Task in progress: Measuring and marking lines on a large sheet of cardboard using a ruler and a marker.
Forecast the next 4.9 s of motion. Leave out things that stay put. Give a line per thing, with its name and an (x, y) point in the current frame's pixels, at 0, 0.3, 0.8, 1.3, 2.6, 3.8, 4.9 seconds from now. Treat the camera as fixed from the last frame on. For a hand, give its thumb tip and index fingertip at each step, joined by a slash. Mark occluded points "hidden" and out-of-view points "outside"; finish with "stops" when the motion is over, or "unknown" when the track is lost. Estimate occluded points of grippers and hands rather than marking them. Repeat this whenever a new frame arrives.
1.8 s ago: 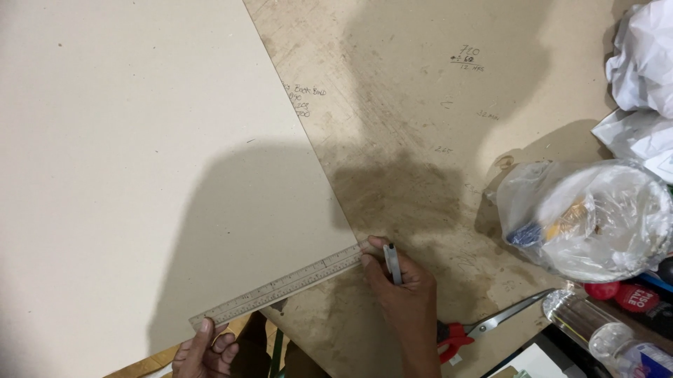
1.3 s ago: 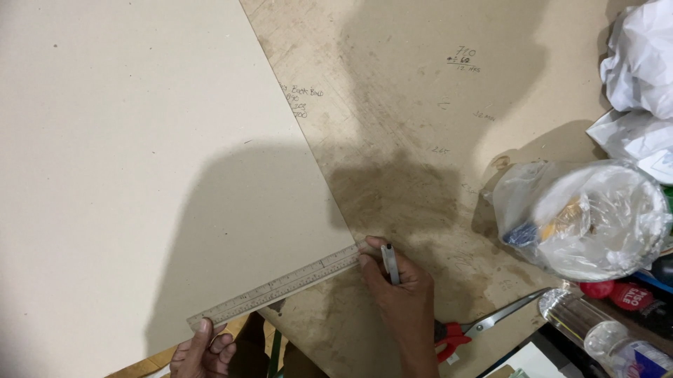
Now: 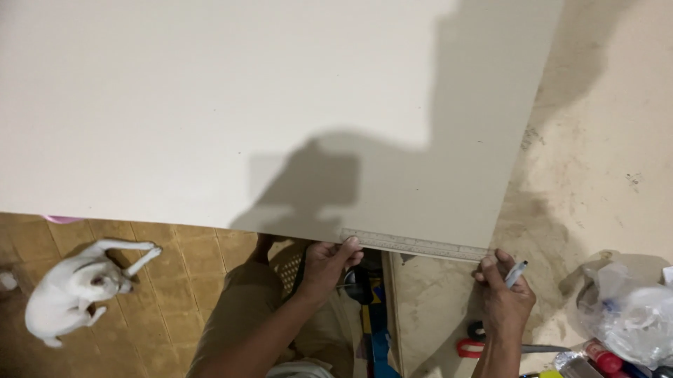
metal ruler: (416, 246) (414, 245) (411, 243) (413, 243) (409, 244) (411, 243) (396, 243)
gray marker with black tip: (515, 275) (513, 274) (510, 272) (511, 272) (510, 273) (513, 274) (365, 253)
left hand: (354, 242)/(360, 243) (356, 238)/(362, 241) (351, 236)/(358, 234) (352, 237)/(357, 236) (349, 238)/(352, 238) (348, 236)/(348, 234) (348, 237)/(353, 240)
right hand: (485, 259)/(495, 254) (483, 257)/(496, 252) (480, 257)/(493, 251) (480, 257)/(493, 251) (483, 260)/(488, 255) (487, 259)/(489, 255) (344, 245)/(345, 236)

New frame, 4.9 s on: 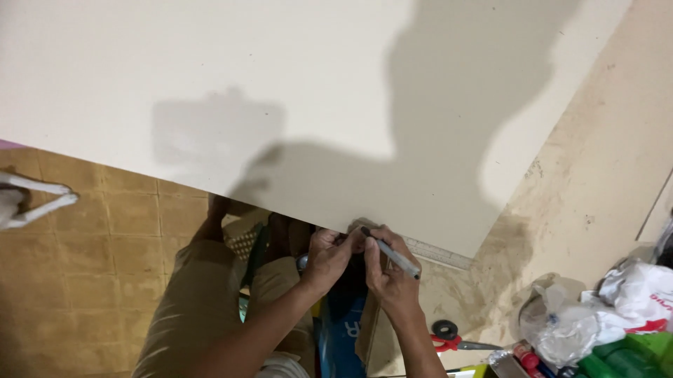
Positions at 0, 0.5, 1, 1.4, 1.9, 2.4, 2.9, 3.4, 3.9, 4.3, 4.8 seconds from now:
gray marker with black tip: (392, 254) (382, 246) (377, 248) (378, 248) (491, 277) (489, 286) (487, 286) (480, 285) (482, 285) (479, 285) (489, 287)
left hand: (361, 231)/(365, 235) (361, 230)/(358, 247) (359, 230)/(361, 242) (360, 230)/(348, 251) (364, 231)/(366, 228) (359, 233)/(357, 237) (340, 226)/(338, 231) (335, 223)/(332, 228) (328, 220)/(324, 224) (330, 221)/(326, 227) (349, 221)/(348, 237)
right hand: (372, 243)/(371, 232) (361, 237)/(363, 228) (355, 239)/(360, 228) (358, 236)/(359, 227) (482, 259)/(466, 259) (480, 273)/(479, 265) (480, 268)/(480, 261) (473, 267)/(474, 263) (475, 269)/(478, 268) (475, 269)/(476, 261) (477, 271)/(476, 271)

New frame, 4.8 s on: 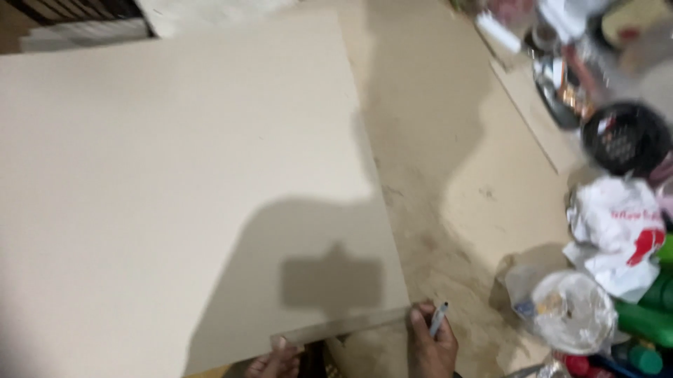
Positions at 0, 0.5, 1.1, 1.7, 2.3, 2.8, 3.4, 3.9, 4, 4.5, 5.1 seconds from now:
metal ruler: (347, 327) (375, 286) (325, 116) (282, 30) stops
gray marker with black tip: (437, 319) (473, 321) (421, 110) (368, 10) (366, 14) (369, 18) (363, 7) stops
left hand: (281, 338)/(297, 349) (233, 345)/(240, 337) (208, 192)/(213, 178) (266, 70)/(242, 37) (267, 71)/(242, 40) (267, 71)/(243, 43) stops
right hand: (415, 311)/(418, 311) (433, 302)/(435, 297) (393, 113)/(400, 113) (350, 14)/(349, 24) (352, 20)/(353, 32) (357, 21)/(356, 36) (348, 9)/(349, 21) (347, 8)/(344, 16) (347, 10)/(346, 19) (347, 8)/(346, 15) (346, 6)/(344, 13)

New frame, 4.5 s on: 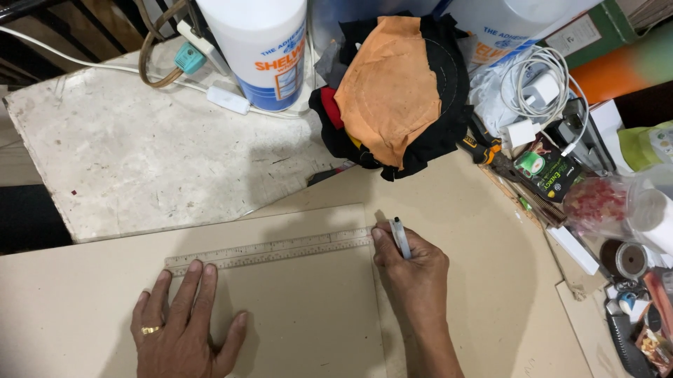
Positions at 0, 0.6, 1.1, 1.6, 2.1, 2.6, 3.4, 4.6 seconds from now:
metal ruler: (271, 251) (271, 251) (270, 251) (281, 251) (285, 251) (272, 252) stops
left hand: (243, 312)/(211, 270) (243, 313)/(212, 273) (243, 312)/(210, 273) (245, 317)/(211, 271) (246, 321)/(215, 271) (244, 315)/(214, 273) (243, 313)/(213, 272) (238, 324)/(203, 279)

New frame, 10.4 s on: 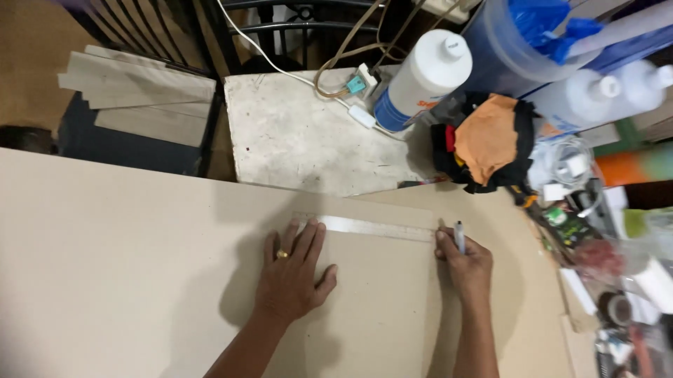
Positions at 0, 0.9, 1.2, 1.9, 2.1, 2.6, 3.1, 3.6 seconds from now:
metal ruler: (368, 228) (359, 227) (359, 228) (361, 228) (358, 230) (355, 228) (382, 253) outside
gray marker with black tip: (460, 237) (315, 185) (311, 188) (305, 193) (307, 194) (348, 181) (438, 288) outside
left hand: (333, 266)/(319, 227) (332, 267)/(323, 233) (333, 266)/(323, 233) (332, 265)/(321, 237) (330, 265)/(319, 237) (329, 268)/(320, 230) (324, 270)/(326, 236) outside
right hand: (441, 234)/(439, 234) (292, 202)/(298, 205) (291, 203)/(298, 202) (289, 209)/(301, 209) (293, 210)/(307, 213) (317, 191)/(315, 195) (427, 302)/(441, 291) outside

